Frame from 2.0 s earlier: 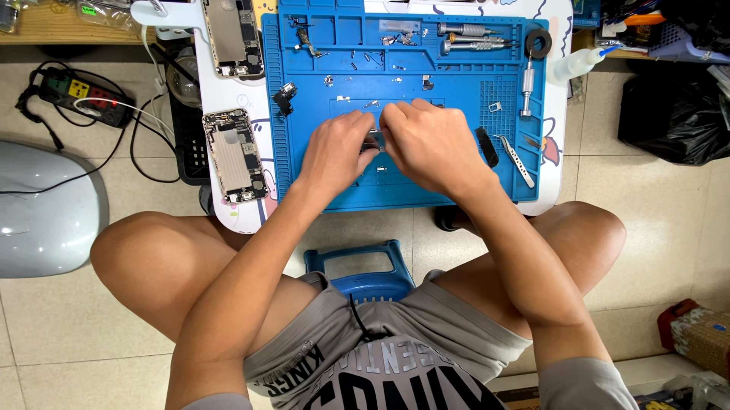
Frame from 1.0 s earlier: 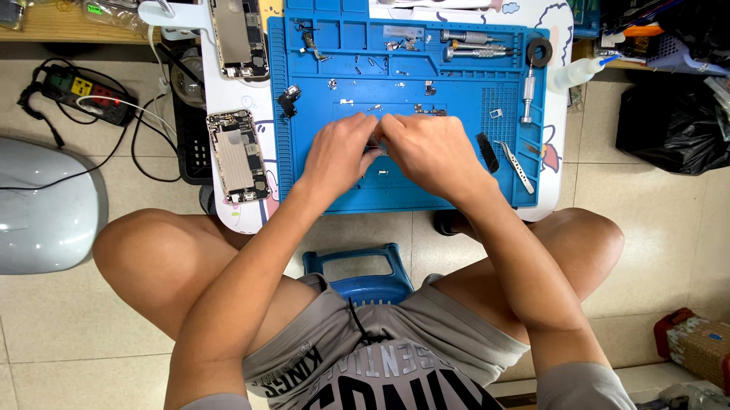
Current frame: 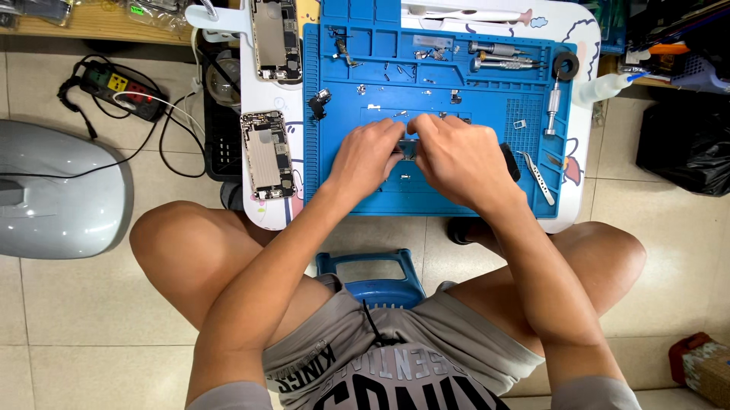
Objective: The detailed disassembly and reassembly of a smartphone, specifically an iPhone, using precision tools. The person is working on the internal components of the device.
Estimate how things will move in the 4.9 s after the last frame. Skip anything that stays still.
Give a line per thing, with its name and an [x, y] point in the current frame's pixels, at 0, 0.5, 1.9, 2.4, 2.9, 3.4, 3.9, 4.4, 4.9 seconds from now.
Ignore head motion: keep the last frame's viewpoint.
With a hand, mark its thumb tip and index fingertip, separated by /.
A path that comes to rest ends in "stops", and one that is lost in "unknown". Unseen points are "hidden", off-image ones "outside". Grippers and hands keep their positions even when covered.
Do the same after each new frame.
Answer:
silver iPhone rear housing: [407, 147] [407, 144] [410, 147] [408, 148] [410, 149] [406, 148] [418, 149] [425, 150] [426, 148]
blue precision screwdriver: hidden hidden hidden hidden hidden hidden hidden [511, 141] [526, 144]
left hand: [396, 154]/[401, 141] [397, 154]/[403, 144] [396, 155]/[400, 144] [397, 155]/[400, 143] [397, 155]/[401, 143] [399, 154]/[401, 144] [397, 157]/[401, 146] [408, 157]/[398, 143] [411, 152]/[398, 145]
right hand: [417, 135]/[425, 143] [423, 136]/[426, 147] [428, 138]/[429, 144] [428, 143]/[430, 147] [427, 133]/[437, 143] [420, 136]/[426, 141] [438, 152]/[439, 141] [501, 133]/[505, 114] [517, 135]/[520, 120]

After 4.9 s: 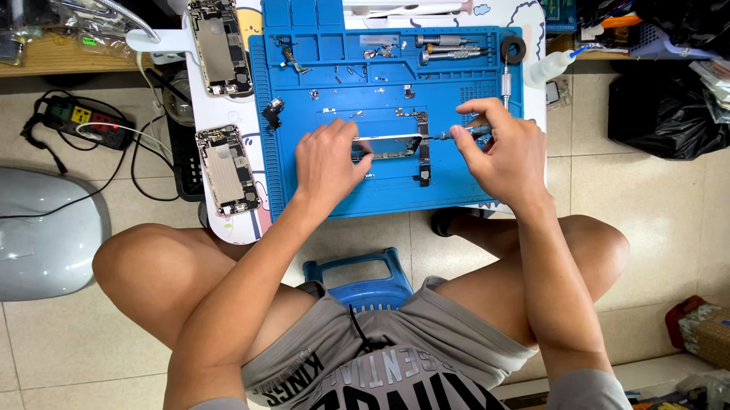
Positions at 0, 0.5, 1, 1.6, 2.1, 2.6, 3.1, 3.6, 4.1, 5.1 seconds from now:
silver iPhone rear housing: [382, 147] [383, 147] [383, 147] [386, 147] [378, 154] [403, 114] [403, 129] [405, 138] [399, 144] [378, 138]
blue precision screwdriver: [470, 132] [467, 136] [510, 126] [422, 142] [402, 144] [442, 134] [447, 145] [448, 148] [434, 151] [468, 113]
left hand: [369, 153]/[354, 148] [366, 154]/[354, 150] [377, 162]/[355, 146] [374, 159]/[355, 147] [368, 160]/[354, 148] [393, 153]/[359, 94] [383, 145]/[379, 111] [373, 139]/[379, 129] [372, 145]/[376, 138] [364, 133]/[368, 130]
right hand: [460, 125]/[461, 110] [458, 134]/[458, 115] [491, 111]/[490, 115] [412, 139]/[406, 131] [398, 148]/[397, 140] [416, 137]/[419, 140] [410, 143]/[410, 151] [408, 145]/[411, 156] [394, 153]/[401, 162] [450, 98]/[436, 104]

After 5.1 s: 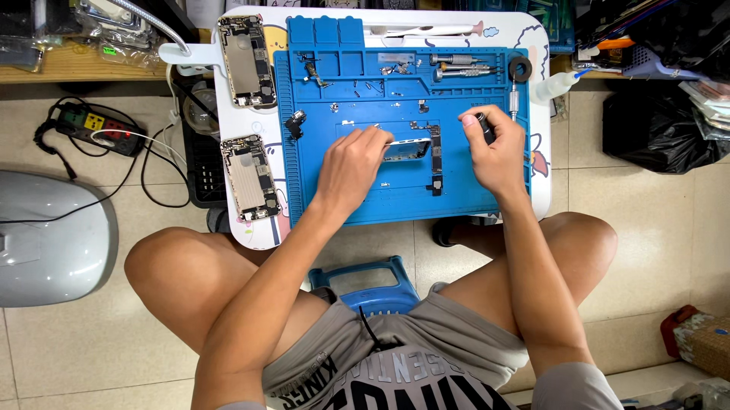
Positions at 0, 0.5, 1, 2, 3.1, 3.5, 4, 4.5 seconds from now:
blue precision screwdriver: [485, 128] [414, 83] [403, 89] [409, 92] [399, 99] [399, 97] [476, 149] [465, 173]
left hand: [385, 144]/[389, 142] [379, 148]/[393, 137] [351, 158]/[385, 128] [353, 160]/[387, 128] [358, 158]/[388, 132] [355, 160]/[388, 131] [370, 162]/[388, 131] [372, 164]/[389, 132]
right hand: [468, 114]/[455, 119] [409, 87]/[404, 83] [402, 92]/[412, 83] [416, 94]/[408, 83] [413, 85]/[410, 88] [411, 80]/[412, 78] [475, 156]/[478, 145] [466, 176]/[465, 167]

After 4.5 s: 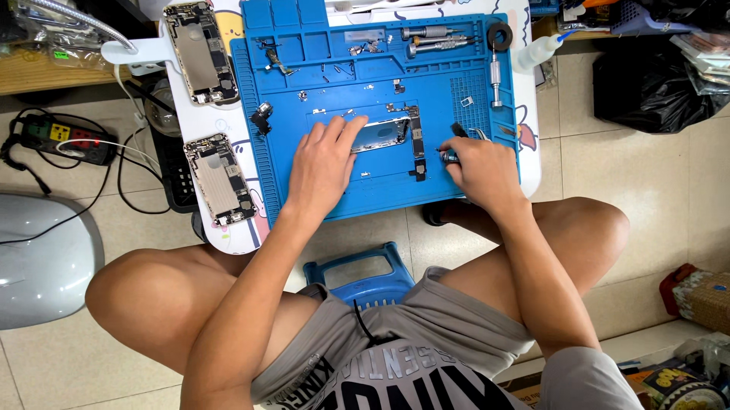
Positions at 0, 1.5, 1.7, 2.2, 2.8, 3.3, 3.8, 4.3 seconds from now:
blue precision screwdriver: [449, 156] [374, 177] [370, 170] [366, 163] [364, 162] [367, 163] [394, 140] [394, 147]
left hand: [349, 156]/[363, 120] [325, 152]/[359, 119] [327, 152]/[357, 116] [332, 155]/[358, 116] [328, 161]/[359, 115] [325, 157]/[359, 117] [344, 154]/[362, 126] [344, 150]/[361, 132]
right hand: [450, 159]/[448, 150] [368, 159]/[365, 157] [376, 154]/[358, 143] [369, 150]/[360, 149] [369, 154]/[358, 150] [373, 157]/[359, 152] [384, 132]/[380, 127] [381, 137]/[379, 129]

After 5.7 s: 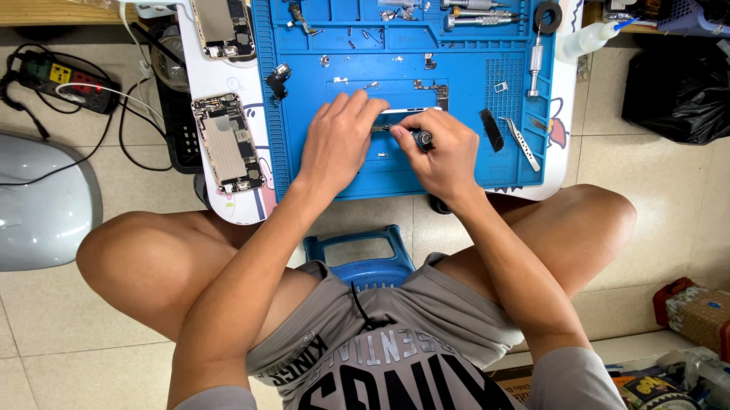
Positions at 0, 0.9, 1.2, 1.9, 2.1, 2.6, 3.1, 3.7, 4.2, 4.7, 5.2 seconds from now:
silver iPhone rear housing: [394, 118] [393, 119] [393, 120] [399, 120] [399, 119] [400, 114] [408, 121] [413, 120] stops
blue precision screwdriver: [420, 137] [419, 137] [419, 137] [444, 139] [495, 124] [463, 111] [452, 119] [446, 111] [500, 56] [459, 52] [456, 52]
right hand: [394, 124]/[399, 129] [393, 123]/[398, 130] [393, 124]/[397, 129] [419, 123]/[420, 132] [475, 102]/[463, 119] [446, 96]/[439, 79] [433, 105]/[427, 99] [437, 107]/[432, 98] [493, 47]/[483, 39] [455, 45]/[449, 34] [454, 46]/[450, 34]

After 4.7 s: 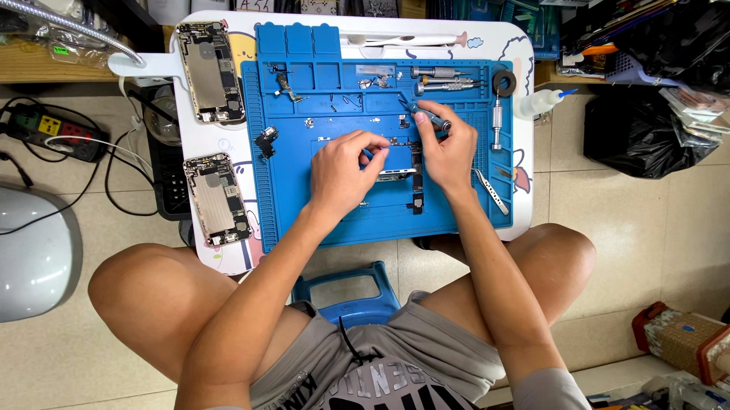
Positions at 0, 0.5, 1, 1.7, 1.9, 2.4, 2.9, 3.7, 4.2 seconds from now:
blue precision screwdriver: [428, 117] [425, 117] [446, 141] [434, 148] [431, 146] [437, 145] [437, 152] stops
right hand: [424, 111]/[418, 102] [423, 112]/[419, 102] [463, 131]/[440, 137] [445, 138]/[427, 143] [444, 139]/[425, 144] [452, 139]/[429, 142] [445, 145]/[426, 149] [442, 145]/[423, 151] [439, 147]/[422, 151]

